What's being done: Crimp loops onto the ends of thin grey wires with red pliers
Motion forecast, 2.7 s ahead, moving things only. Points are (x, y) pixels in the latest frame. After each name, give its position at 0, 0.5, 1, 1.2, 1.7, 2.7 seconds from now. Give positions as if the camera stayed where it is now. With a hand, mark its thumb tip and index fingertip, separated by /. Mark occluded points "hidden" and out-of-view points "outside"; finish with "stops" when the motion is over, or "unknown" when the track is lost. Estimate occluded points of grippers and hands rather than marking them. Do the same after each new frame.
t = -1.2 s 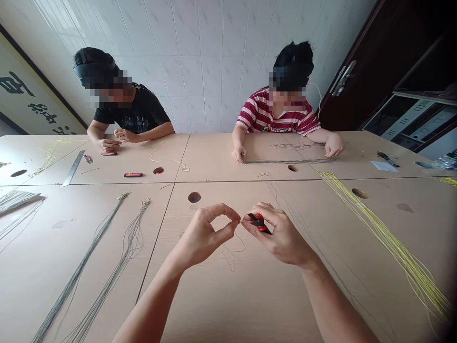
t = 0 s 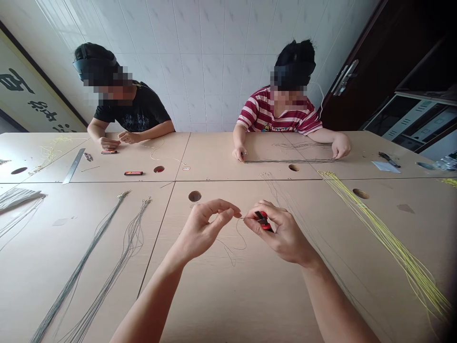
red-handled pliers: (264, 221) (260, 222) (260, 220) (252, 226) (262, 222) (268, 232)
left hand: (235, 210)/(241, 218) (238, 217)/(239, 227) (236, 206)/(236, 212) (236, 204)/(237, 209) (233, 203)/(239, 203) (247, 213)/(248, 225)
right hand: (246, 221)/(251, 228) (246, 222)/(251, 231) (241, 211)/(235, 211) (238, 212)/(234, 216) (247, 208)/(255, 221) (252, 220)/(257, 230)

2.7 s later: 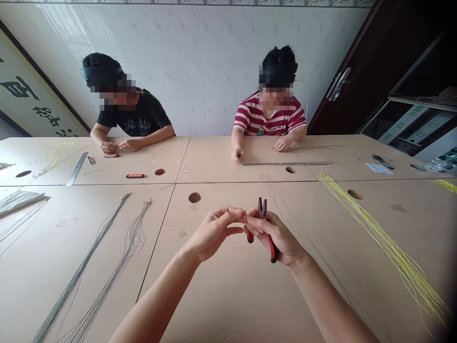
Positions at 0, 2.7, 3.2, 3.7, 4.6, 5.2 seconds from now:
red-handled pliers: (263, 228) hidden hidden (297, 279) (265, 274) (266, 275)
thin grey wire: (237, 238) (277, 219) hidden hidden hidden hidden
left hand: (243, 210)/(244, 221) (264, 172)/(260, 170) unknown

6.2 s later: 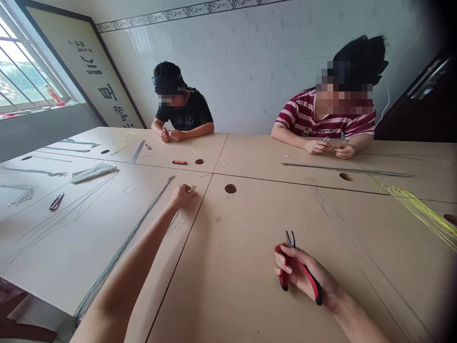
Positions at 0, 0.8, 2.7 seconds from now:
red-handled pliers: (294, 264) (252, 230) (205, 200)
loose bundle of grey wires with looped ends: (171, 224) (166, 229) (157, 240)
right hand: (280, 244)/(277, 249) (243, 216)/(240, 220) (193, 189)/(193, 193)

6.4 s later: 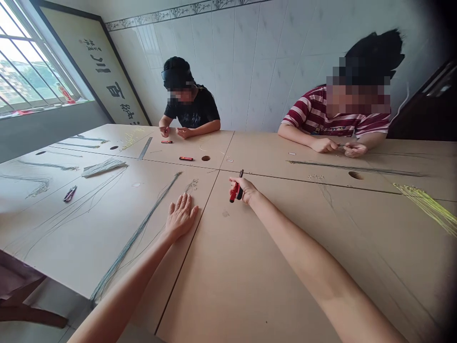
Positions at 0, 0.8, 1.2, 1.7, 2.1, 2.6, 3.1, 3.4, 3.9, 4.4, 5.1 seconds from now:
red-handled pliers: (237, 189) (414, 173) (385, 196) (358, 202) (365, 200) (343, 196) (343, 195) (340, 194) (337, 189) stops
thin grey wire: (202, 198) (268, 210) (289, 228) (294, 225) (307, 216) (304, 207) (304, 204) stops
left hand: (197, 206)/(191, 196) (196, 206)/(190, 195) (195, 205)/(187, 191) (243, 187)/(245, 184) (314, 172)/(316, 184) (307, 175)/(314, 186) (310, 176)/(310, 187) (307, 172)/(303, 183) (298, 172)/(302, 181) (310, 176)/(313, 184) (310, 176)/(310, 186)
right hand: (230, 173)/(227, 175) (423, 132)/(449, 142) (363, 173)/(362, 178) (333, 186)/(334, 196) (330, 183)/(324, 194) (312, 184)/(310, 197) (312, 183)/(314, 197) (313, 182)/(308, 192) (317, 181)/(321, 192) (319, 181)/(322, 194) (317, 184)/(326, 196)

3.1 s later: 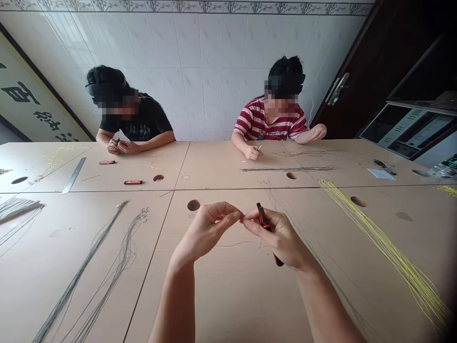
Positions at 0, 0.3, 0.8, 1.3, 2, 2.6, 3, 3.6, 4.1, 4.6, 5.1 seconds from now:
red-handled pliers: (267, 228) (266, 226) (261, 225) (262, 226) (261, 226) (264, 226) (273, 230) (273, 225) (270, 225) (265, 228) (271, 236)
left hand: (241, 213)/(244, 220) (238, 208)/(238, 217) (232, 208)/(237, 216) (241, 212)/(245, 219) (241, 212)/(243, 222) (243, 211)/(246, 221) (242, 214)/(246, 210) (242, 211)/(243, 218) (246, 213)/(245, 222) (245, 213)/(245, 223) (244, 222)/(241, 234)
right hand: (243, 220)/(248, 230) (244, 218)/(243, 225) (245, 220)/(250, 229) (247, 219)/(251, 231) (247, 220)/(254, 232) (249, 219)/(256, 232) (251, 220)/(257, 232) (253, 216)/(256, 222) (252, 216)/(254, 225) (247, 221)/(251, 231) (250, 232)/(250, 237)

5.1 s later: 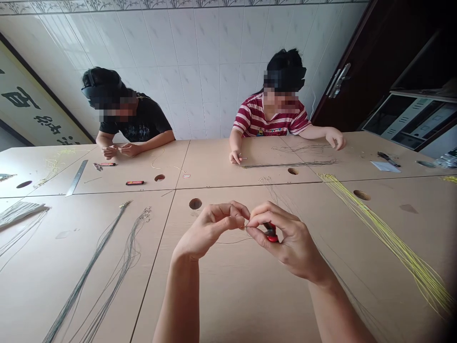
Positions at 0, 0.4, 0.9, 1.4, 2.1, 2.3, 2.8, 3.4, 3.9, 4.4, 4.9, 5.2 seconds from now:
red-handled pliers: (271, 232) (272, 227) (271, 223) (270, 224) (271, 222) (271, 222) (277, 221) (274, 224) (280, 222) (283, 218) stops
thin grey wire: (239, 240) (239, 241) (239, 241) (240, 240) (240, 241) (240, 241) (242, 240) (246, 240) (250, 236) stops
left hand: (245, 219)/(242, 231) (245, 220)/(243, 232) (243, 214)/(241, 224) (244, 211)/(242, 220) (243, 209)/(238, 221) (244, 209)/(239, 221) (236, 200)/(235, 209) (246, 205)/(253, 210) (252, 208)/(265, 208) (252, 212)/(268, 206) (251, 214)/(269, 208) (250, 216)/(268, 211)
right hand: (251, 229)/(251, 234) (252, 224)/(254, 229) (250, 218)/(252, 224) (251, 218)/(251, 219) (250, 217)/(250, 216) (252, 217)/(252, 220) (258, 212)/(255, 215) (254, 211)/(248, 208) (259, 206)/(253, 203) (260, 204)/(260, 207) (266, 201)/(266, 210) (265, 201)/(267, 212)

